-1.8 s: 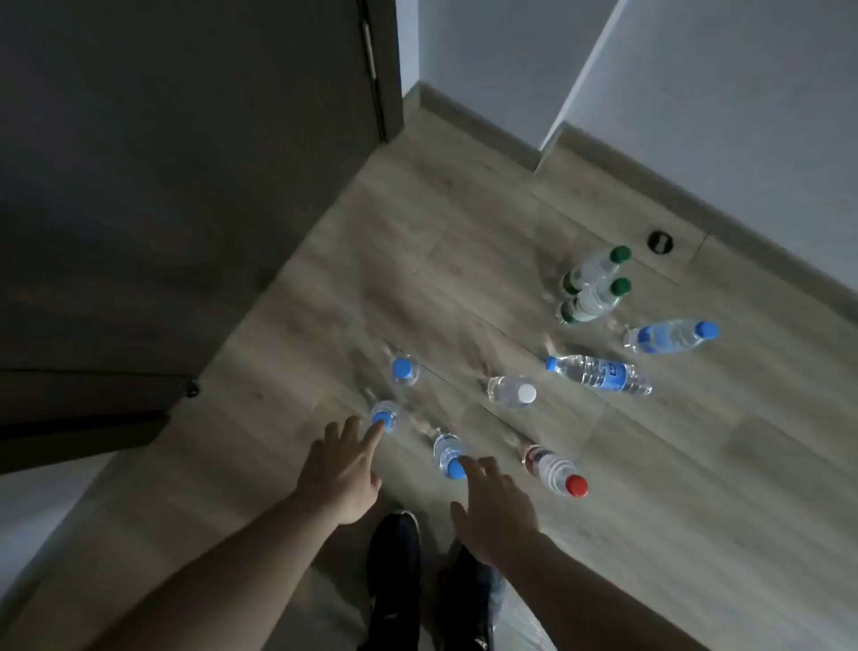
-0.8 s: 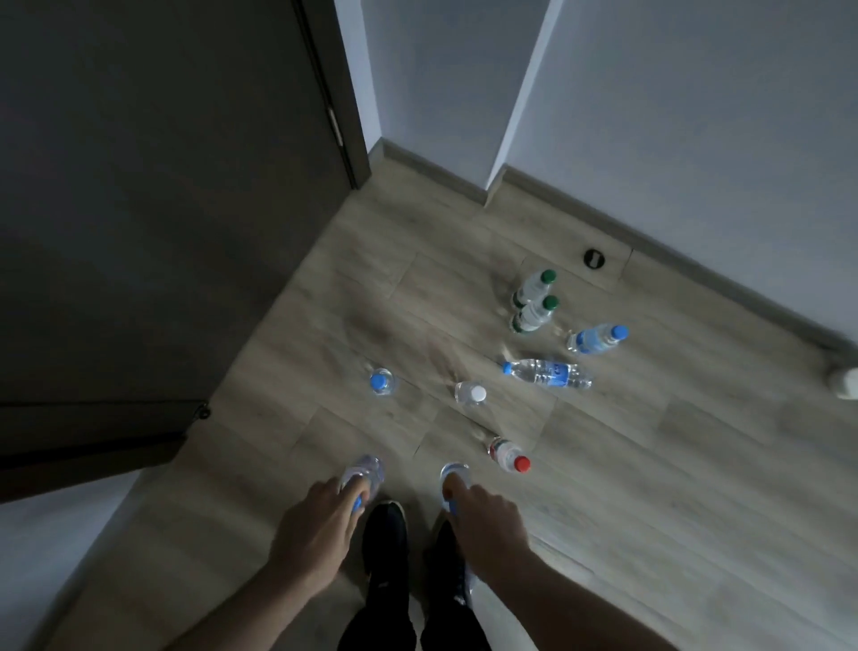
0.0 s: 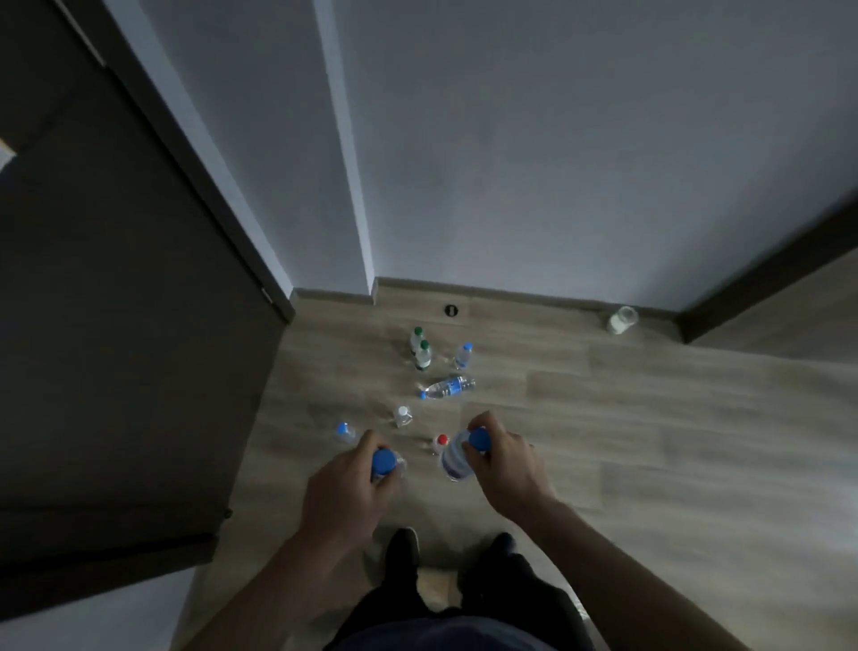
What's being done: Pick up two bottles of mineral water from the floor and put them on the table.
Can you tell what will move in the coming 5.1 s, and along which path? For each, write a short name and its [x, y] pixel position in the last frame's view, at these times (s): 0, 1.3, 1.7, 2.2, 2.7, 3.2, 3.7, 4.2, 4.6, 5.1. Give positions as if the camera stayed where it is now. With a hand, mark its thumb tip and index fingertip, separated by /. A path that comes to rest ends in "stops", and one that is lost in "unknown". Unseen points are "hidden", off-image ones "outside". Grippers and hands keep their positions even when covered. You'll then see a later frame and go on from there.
small blue-capped water bottle: [387, 466] outside outside outside outside outside outside outside outside outside
tall blue-capped water bottle: [463, 454] outside outside outside outside outside outside outside outside outside
left hand: [405, 464]/[388, 457] outside outside outside outside outside outside outside outside outside
right hand: [469, 445]/[476, 435] outside outside outside outside outside outside outside outside outside

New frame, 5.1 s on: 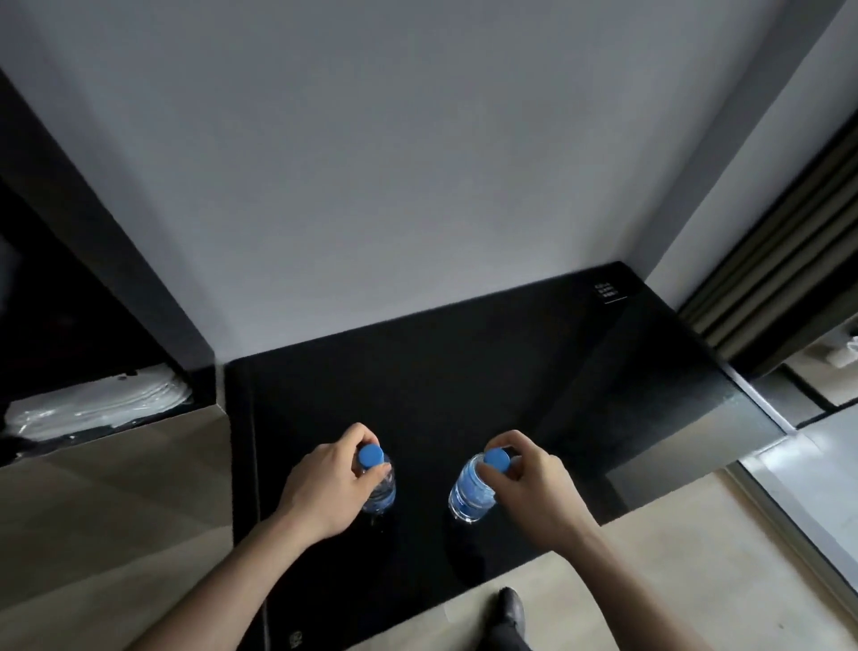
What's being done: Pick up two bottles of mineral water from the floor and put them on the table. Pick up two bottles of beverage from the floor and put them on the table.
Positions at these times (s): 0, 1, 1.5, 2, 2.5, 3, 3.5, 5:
small blue-capped water bottle: [378, 483] [494, 415] [539, 389] [588, 344] [603, 313] [600, 321] [600, 321] hidden
tall blue-capped water bottle: [476, 487] [604, 417] [606, 402] [637, 325] [648, 306] [645, 309] [645, 309] hidden
left hand: [384, 463]/[371, 457] [514, 387]/[505, 382] [569, 355]/[557, 353] [622, 310]/[606, 308] [640, 291]/[623, 287] [580, 344]/[554, 322] [464, 450]/[425, 423] unknown
right hand: [475, 465]/[486, 459] [622, 388]/[630, 384] [629, 354]/[635, 350] [661, 295]/[665, 287] [675, 271]/[676, 263] [609, 319]/[594, 302] [505, 398]/[473, 366] outside

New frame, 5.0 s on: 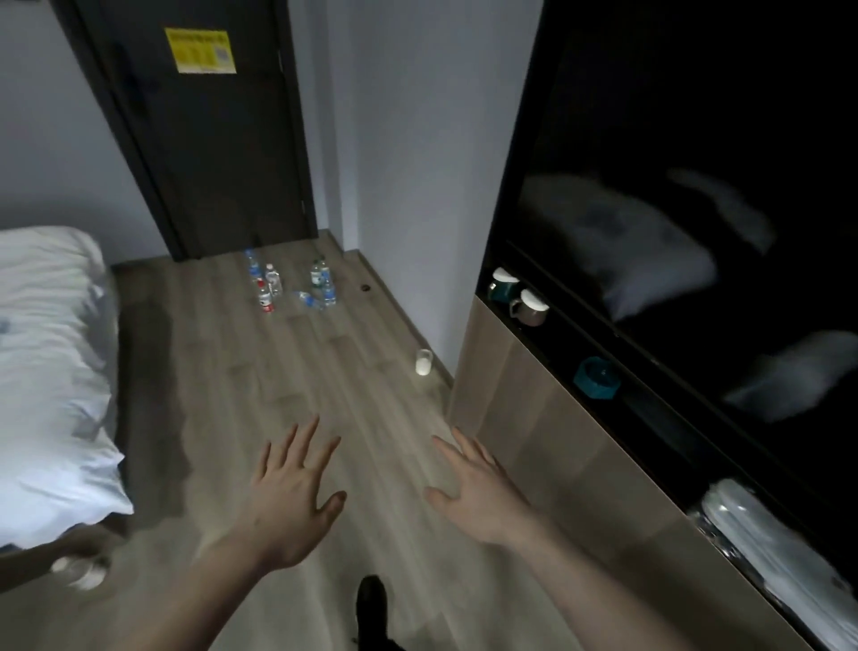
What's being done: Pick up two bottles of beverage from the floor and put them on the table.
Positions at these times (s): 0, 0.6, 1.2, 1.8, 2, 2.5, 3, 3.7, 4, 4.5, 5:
white-capped beverage bottle: [273, 281] [273, 281] [273, 281] [273, 281] [273, 281] [273, 281] [273, 281] [274, 281] [272, 283] [245, 242] [239, 180]
red-capped beverage bottle: [264, 295] [264, 295] [264, 295] [264, 295] [264, 295] [264, 295] [264, 295] [264, 294] [266, 298] [259, 253] [242, 188]
left hand: [347, 492]/[339, 432] [203, 286]/[199, 274] [168, 184]/[179, 180] [158, 160]/[165, 165] [157, 148]/[166, 155] [186, 159]/[196, 157] [223, 183]/[229, 188] [266, 262]/[275, 262] [268, 263]/[275, 263] [240, 218]/[246, 218] [227, 149]/[234, 150]
right hand: [429, 489]/[439, 434] [274, 274]/[281, 249] [222, 204]/[237, 190] [204, 171]/[216, 164] [208, 168]/[221, 162] [216, 167]/[235, 168] [245, 195]/[257, 199] [256, 273]/[269, 278] [263, 279]/[273, 281] [255, 229]/[262, 232] [237, 158]/[240, 162]

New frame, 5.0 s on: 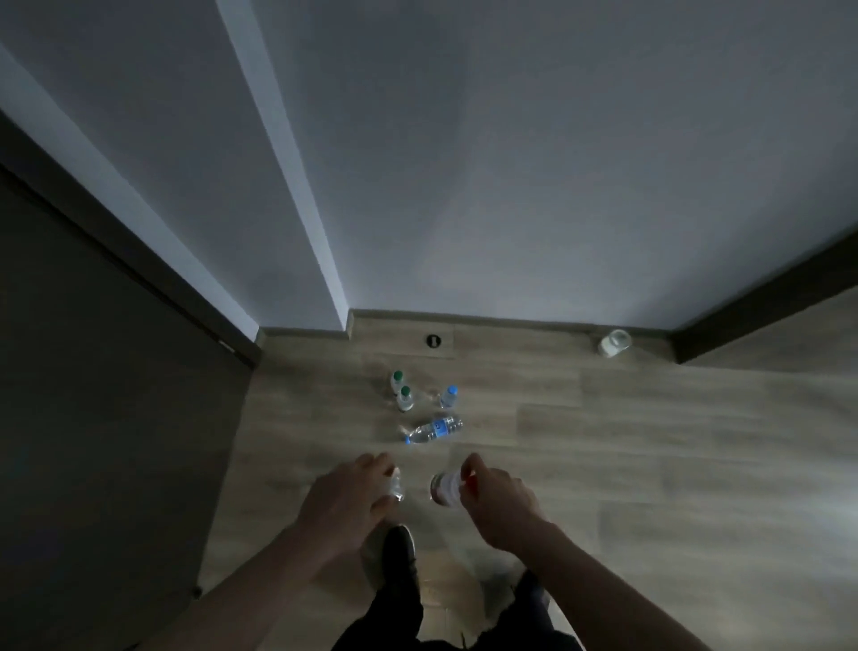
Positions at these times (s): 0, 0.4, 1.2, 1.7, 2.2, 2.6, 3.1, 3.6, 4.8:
white-capped beverage bottle: [391, 486] [523, 456] outside outside outside outside outside outside outside
red-capped beverage bottle: [450, 489] [586, 476] outside outside outside outside outside outside outside
left hand: [396, 496]/[392, 474] [582, 479]/[571, 450] outside outside outside outside outside outside outside
right hand: [460, 481]/[465, 476] [649, 485]/[649, 476] outside outside outside outside outside outside outside

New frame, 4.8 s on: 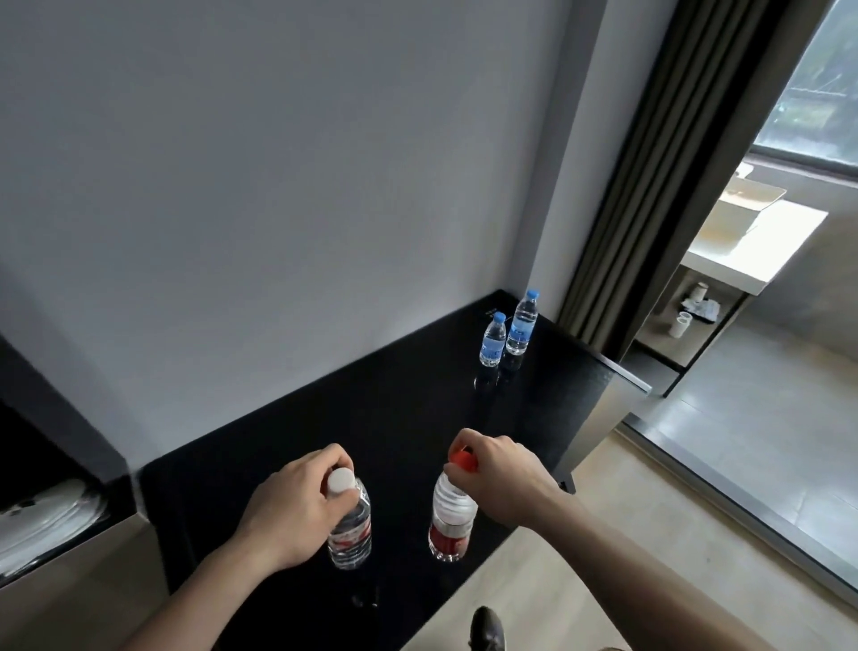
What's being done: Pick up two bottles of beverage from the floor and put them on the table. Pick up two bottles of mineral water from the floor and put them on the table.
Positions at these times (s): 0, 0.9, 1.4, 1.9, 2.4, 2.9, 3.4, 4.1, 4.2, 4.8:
white-capped beverage bottle: [347, 522] [479, 393] [523, 360] [561, 335] [556, 336] [551, 338] [551, 338] hidden hidden hidden
red-capped beverage bottle: [453, 510] [535, 391] [571, 358] [578, 331] [570, 337] [571, 330] [571, 330] hidden hidden hidden
left hand: [357, 489]/[343, 485] [500, 352]/[493, 350] [549, 320]/[542, 317] [582, 301]/[576, 297] [578, 304]/[570, 299] [554, 318]/[544, 307] [442, 401]/[424, 389] [286, 626]/[241, 621] outside unknown
right hand: [449, 464]/[454, 460] [550, 342]/[553, 341] [588, 306]/[589, 307] [595, 288]/[595, 289] [589, 293]/[588, 296] [587, 290]/[575, 278] [474, 372]/[449, 357] [332, 494]/[278, 482] [304, 518]/[244, 508] outside

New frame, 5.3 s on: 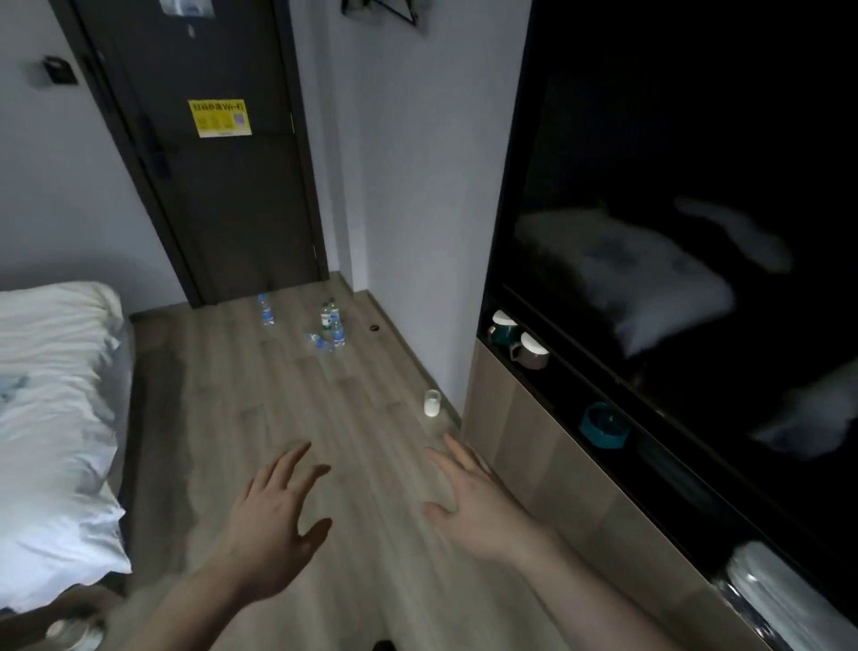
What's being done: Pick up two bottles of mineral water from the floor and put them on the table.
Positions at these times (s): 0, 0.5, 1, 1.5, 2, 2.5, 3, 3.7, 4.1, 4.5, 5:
blue-capped water bottle: [265, 310] [265, 310] [265, 310] [265, 310] [265, 310] [265, 310] [265, 310] [265, 310] [268, 307] [267, 307] [270, 275]
clear blue-capped water bottle: [320, 344] [320, 344] [320, 344] [320, 344] [320, 344] [320, 344] [320, 344] [320, 344] [320, 344] [308, 338] [288, 282]
left hand: [329, 525]/[327, 470] [242, 355]/[243, 334] [197, 283]/[201, 264] [205, 239]/[207, 224] [200, 210]/[200, 198] [212, 203]/[217, 196] [240, 214]/[245, 212] [263, 292]/[268, 288] [269, 294]/[269, 302] [263, 301]/[266, 297] [264, 266]/[267, 262]
right hand: [425, 500]/[425, 442] [323, 335]/[325, 306] [269, 273]/[278, 254] [258, 247]/[271, 234] [246, 209]/[255, 200] [253, 209]/[267, 205] [278, 224]/[289, 224] [296, 307]/[305, 308] [307, 332]/[316, 330] [300, 326]/[310, 325] [281, 269]/[291, 272]

